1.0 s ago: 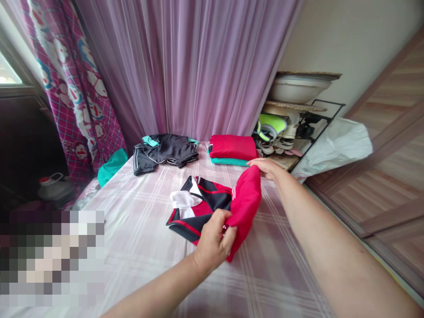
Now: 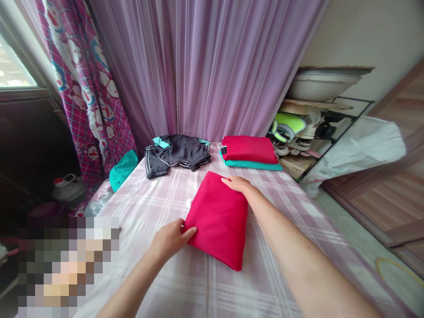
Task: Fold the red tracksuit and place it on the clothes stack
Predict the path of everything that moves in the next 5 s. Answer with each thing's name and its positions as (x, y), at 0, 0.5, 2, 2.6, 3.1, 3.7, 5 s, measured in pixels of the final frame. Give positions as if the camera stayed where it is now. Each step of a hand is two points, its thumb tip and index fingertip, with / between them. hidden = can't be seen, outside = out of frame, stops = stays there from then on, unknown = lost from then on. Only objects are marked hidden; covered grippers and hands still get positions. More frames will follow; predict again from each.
red tracksuit: (217, 219) (230, 220) (228, 221) (232, 224) stops
left hand: (194, 227)/(185, 230) (199, 198)/(196, 194) (201, 204)/(203, 197) (199, 204)/(202, 198) (202, 208)/(205, 201) (234, 207)/(230, 196) (227, 215)/(223, 201)
right hand: (220, 179)/(224, 180) (258, 219)/(266, 237) (236, 205)/(236, 196) (236, 206)/(236, 196) (238, 205)/(237, 195) (239, 204)/(239, 195) (239, 194)/(241, 186)

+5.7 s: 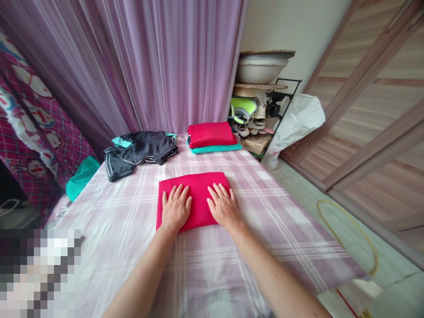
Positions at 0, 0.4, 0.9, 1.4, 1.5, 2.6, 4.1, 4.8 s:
left hand: (190, 196)/(189, 186) (208, 201)/(207, 190) (166, 206)/(162, 196) (166, 205)/(164, 208) (166, 205)/(164, 208) (165, 198)/(158, 189) (196, 191)/(193, 181) (196, 190)/(192, 181)
right hand: (207, 198)/(205, 187) (212, 198)/(209, 188) (213, 198)/(211, 189) (233, 197)/(232, 199) (232, 197)/(231, 199) (229, 194)/(232, 185) (208, 185)/(210, 177) (207, 186)/(210, 177)

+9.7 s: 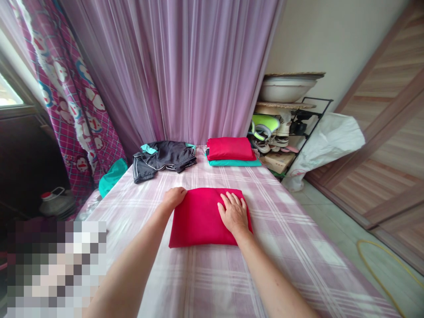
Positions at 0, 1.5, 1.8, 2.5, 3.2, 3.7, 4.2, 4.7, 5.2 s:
left hand: (185, 191)/(185, 195) (179, 209)/(175, 215) (181, 210)/(176, 216) (179, 209)/(177, 212) (173, 207)/(172, 209) (209, 204)/(207, 194) stops
right hand: (220, 203)/(221, 195) (221, 204)/(221, 195) (221, 204)/(221, 195) (221, 204)/(221, 195) (221, 203)/(222, 195) (221, 204)/(222, 195) (215, 207)/(214, 196) (229, 212)/(230, 201) (228, 212)/(230, 201)

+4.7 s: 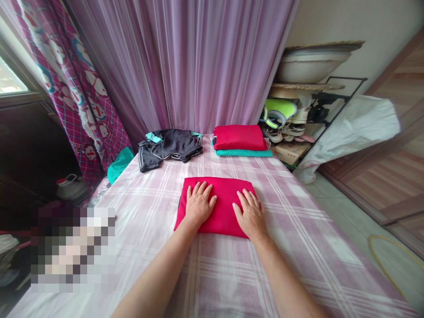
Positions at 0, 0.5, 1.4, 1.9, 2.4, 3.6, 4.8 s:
red tracksuit: (218, 206) (218, 206) (218, 206) (218, 206) (218, 206) (218, 206) (219, 192)
right hand: (236, 203)/(237, 192) (235, 203)/(237, 192) (235, 204)/(237, 191) (235, 203)/(237, 192) (244, 206)/(242, 196) (251, 220)/(253, 225) (242, 191)/(241, 193)

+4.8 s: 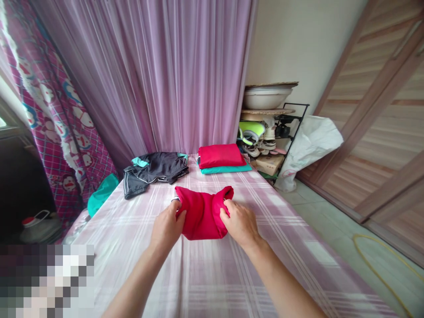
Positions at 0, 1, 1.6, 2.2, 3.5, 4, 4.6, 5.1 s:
red tracksuit: (204, 212) (220, 148) stops
dark gray jacket with teal patches and white piping: (156, 170) (156, 170) (157, 169) (165, 175) (195, 202) (191, 208) (205, 199) (205, 199)
left hand: (181, 212)/(181, 210) (198, 176)/(199, 173) (167, 179)/(169, 180) (179, 193)/(179, 199) (170, 223)/(173, 222) (141, 203)/(142, 200) (172, 190)/(174, 178) (162, 225)/(162, 214)
right hand: (225, 208)/(224, 210) (240, 163)/(240, 162) (231, 190)/(227, 190) (230, 192)/(226, 191) (248, 232)/(242, 212) (250, 236)/(253, 241) (252, 191)/(247, 191) (248, 216)/(243, 216)

